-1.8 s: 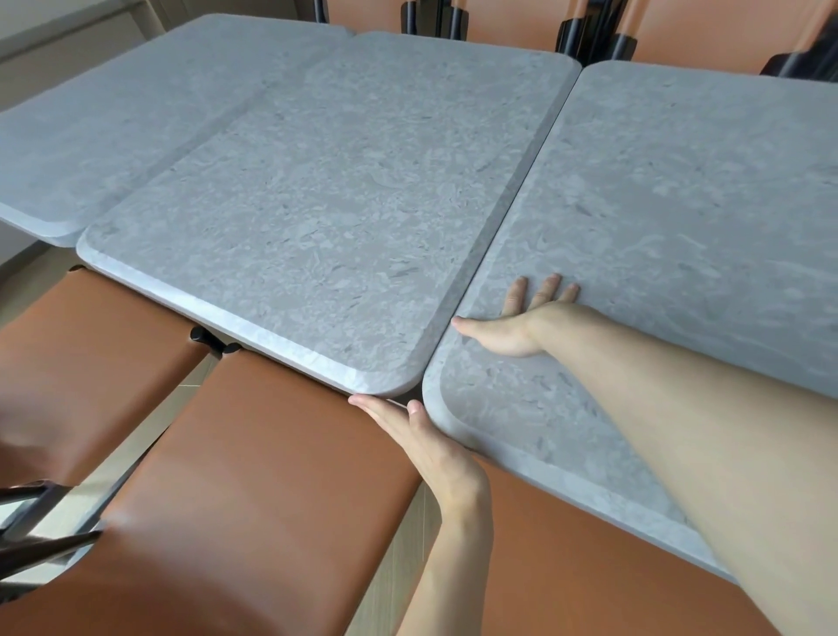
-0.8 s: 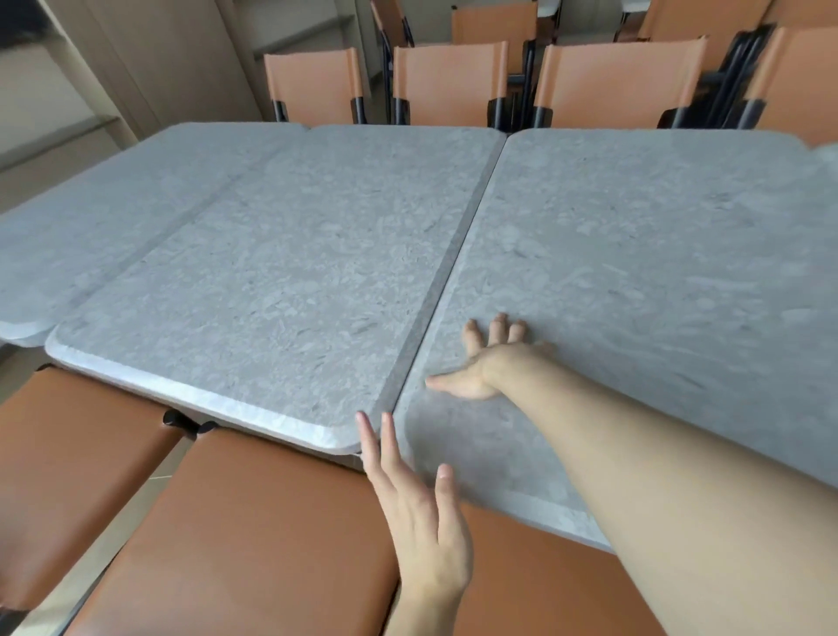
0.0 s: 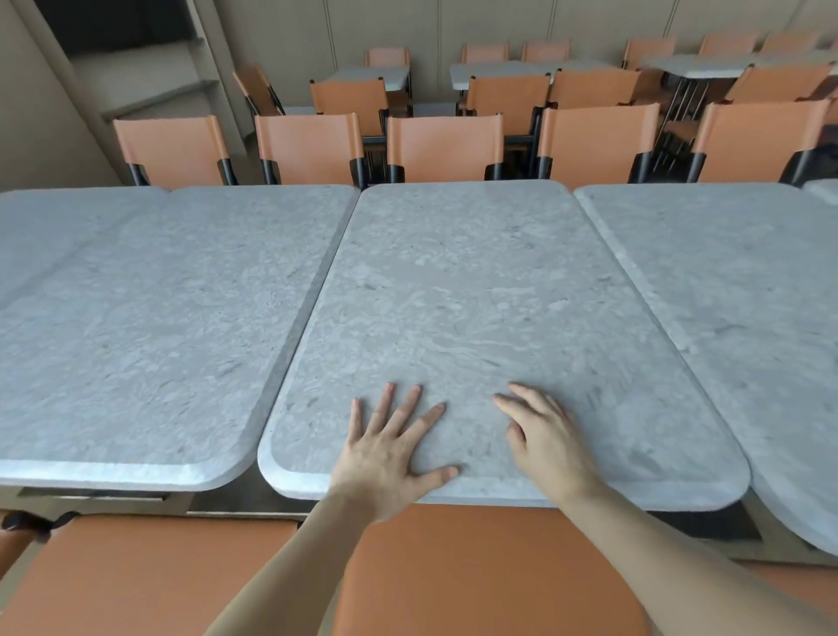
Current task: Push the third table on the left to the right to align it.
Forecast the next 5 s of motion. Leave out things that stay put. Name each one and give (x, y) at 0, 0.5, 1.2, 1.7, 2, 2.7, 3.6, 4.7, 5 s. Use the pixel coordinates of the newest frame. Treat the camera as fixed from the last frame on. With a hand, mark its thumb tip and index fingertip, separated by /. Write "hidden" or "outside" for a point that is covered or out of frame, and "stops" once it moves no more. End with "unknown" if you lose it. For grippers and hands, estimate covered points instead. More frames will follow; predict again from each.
left hand: (459, 471)/(442, 396) (448, 508)/(445, 401) (452, 507)/(443, 407) (450, 502)/(442, 403) (449, 498)/(443, 399) (447, 488)/(443, 391) (525, 600)/(474, 505) unknown
right hand: (514, 434)/(498, 407) (519, 426)/(514, 395) (490, 444)/(515, 393) (487, 438)/(508, 385) (486, 434)/(507, 381) (484, 422)/(506, 371) (517, 466)/(529, 452) unknown

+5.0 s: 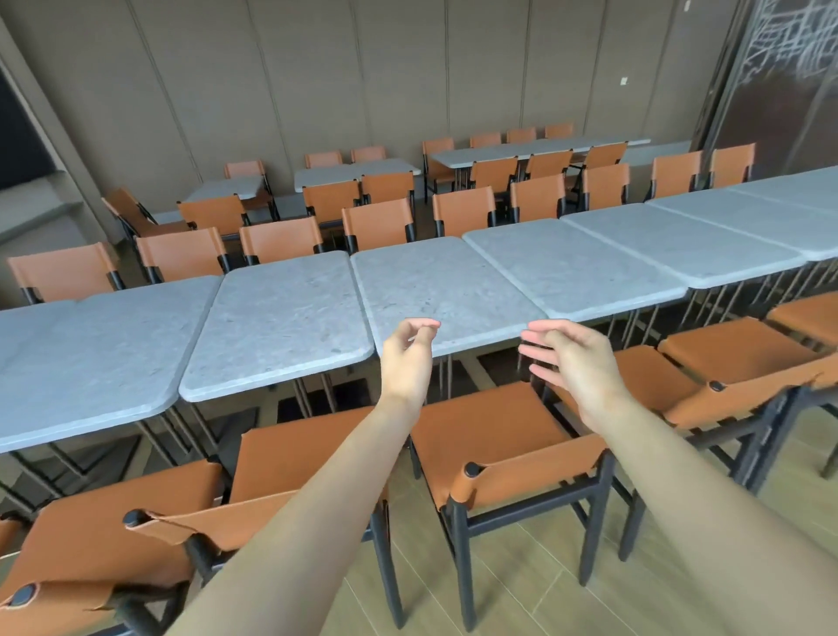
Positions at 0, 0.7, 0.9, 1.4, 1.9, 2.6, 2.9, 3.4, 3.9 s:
left hand: (430, 331)/(442, 329) (532, 336)/(532, 330) (532, 321)/(526, 314) (471, 338)/(457, 319) (470, 347)/(447, 330) (468, 350)/(451, 320) stops
right hand: (546, 337)/(526, 329) (609, 329)/(593, 322) (575, 315)/(563, 309) (491, 318)/(495, 302) (480, 333)/(481, 316) (481, 331)/(480, 312) stops

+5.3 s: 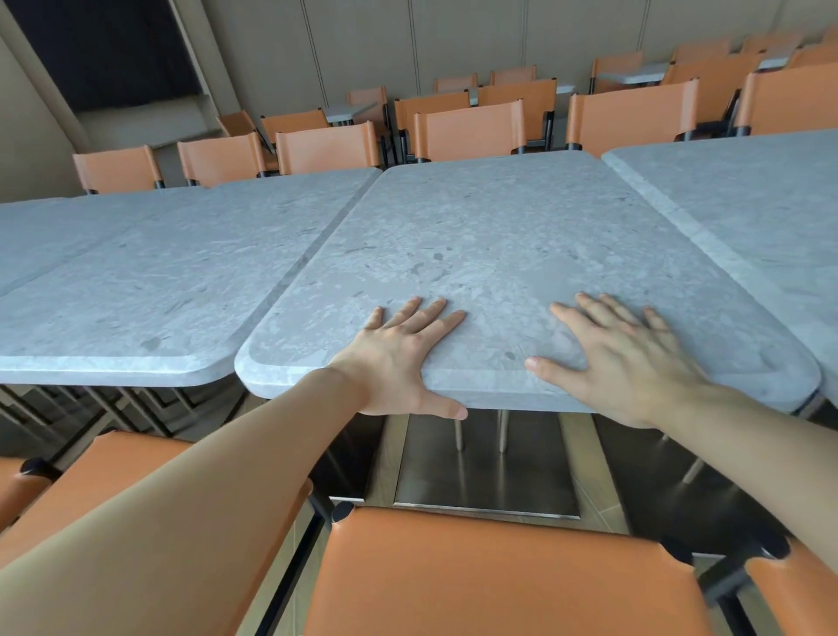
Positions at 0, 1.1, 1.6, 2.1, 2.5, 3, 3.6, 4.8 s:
gray marble-top table: (511, 252) (511, 250) (514, 248) (516, 244) (500, 236) (489, 231) stops
left hand: (466, 412)/(460, 307) (469, 401)/(462, 301) (468, 393)/(463, 296) (469, 385)/(462, 292) (471, 387)/(460, 292) (453, 306)/(447, 278) (231, 338)/(179, 355) (449, 309)/(432, 282)
right hand: (531, 357)/(554, 298) (532, 347)/(554, 291) (528, 339)/(552, 287) (528, 334)/(550, 283) (525, 333)/(552, 288) (513, 293)/(560, 297) (506, 298)/(551, 289) (505, 297)/(546, 290)

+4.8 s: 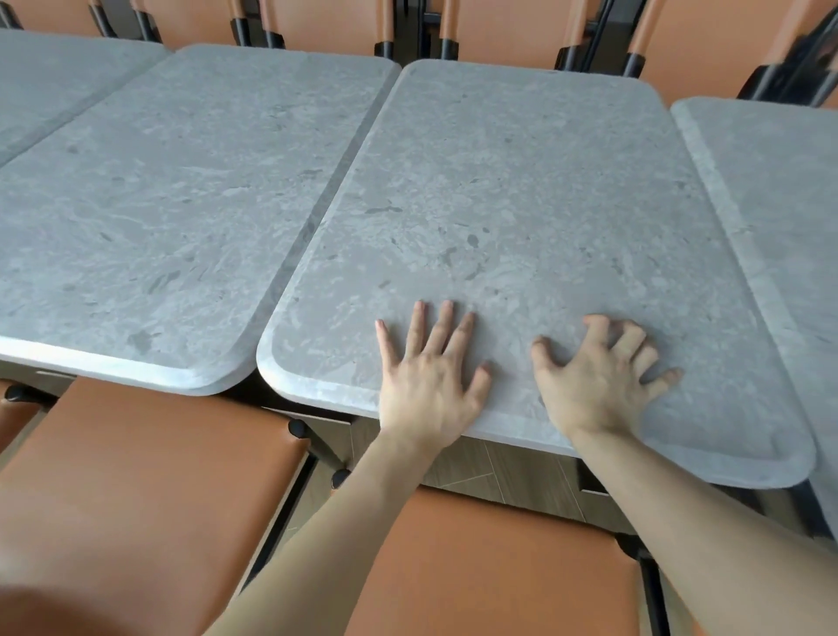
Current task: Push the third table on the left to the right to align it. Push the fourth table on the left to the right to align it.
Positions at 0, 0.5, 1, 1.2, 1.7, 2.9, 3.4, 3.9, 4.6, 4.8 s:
left hand: (484, 362)/(465, 309) (490, 363)/(472, 306) (483, 363)/(467, 315) (541, 368)/(529, 372) unknown
right hand: (542, 343)/(586, 335) (546, 338)/(589, 311) (515, 400)/(542, 342) (558, 378)/(559, 364) unknown

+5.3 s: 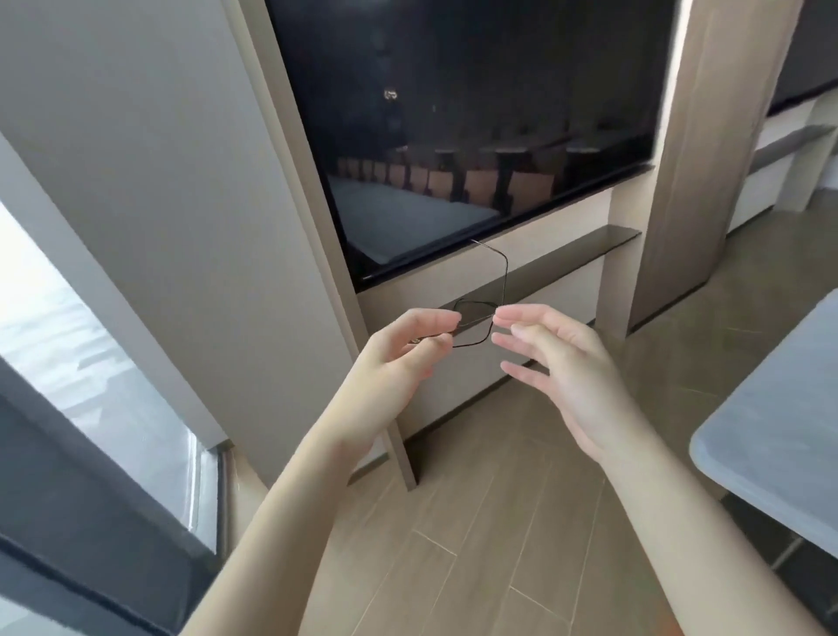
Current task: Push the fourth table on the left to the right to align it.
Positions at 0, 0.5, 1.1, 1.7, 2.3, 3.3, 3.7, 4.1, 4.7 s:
left hand: (439, 332)/(464, 316) (513, 227)/(529, 220) (608, 159)/(621, 155) (763, 106)/(779, 100) (807, 87)/(820, 81) outside outside outside outside
right hand: (519, 326)/(497, 314) (551, 235)/(539, 229) (640, 165)/(631, 160) (794, 113)/(784, 109) (830, 93)/(823, 88) outside outside outside outside

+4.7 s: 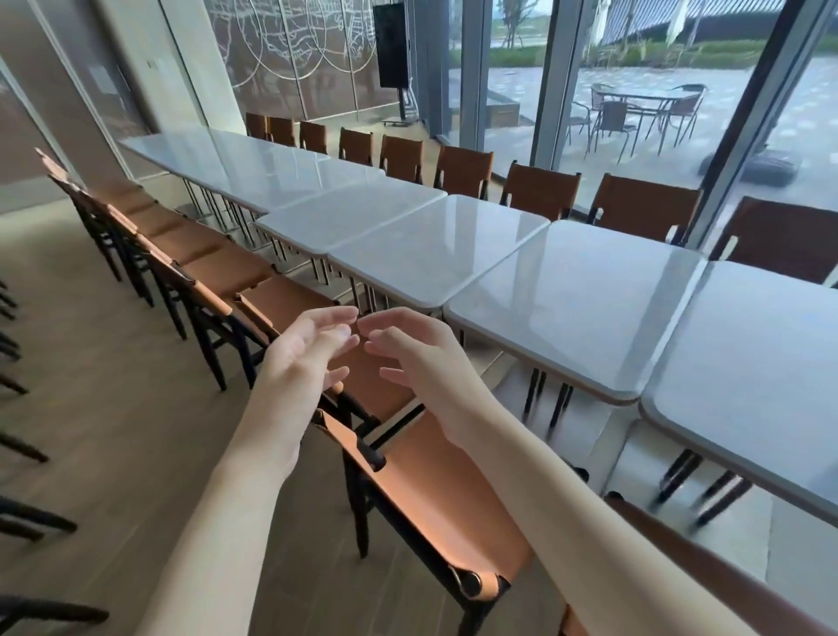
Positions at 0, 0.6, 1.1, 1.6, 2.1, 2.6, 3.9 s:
left hand: (343, 326)/(363, 312) (160, 224)/(177, 218) (205, 184)/(215, 182) (310, 184)/(315, 182) (369, 258)/(379, 255) (418, 268)/(432, 264) (451, 267)/(461, 259)
right hand: (374, 333)/(353, 325) (205, 242)/(192, 236) (230, 200)/(223, 195) (323, 205)/(319, 199) (361, 263)/(363, 256) (403, 282)/(423, 291) (426, 278)/(442, 286)

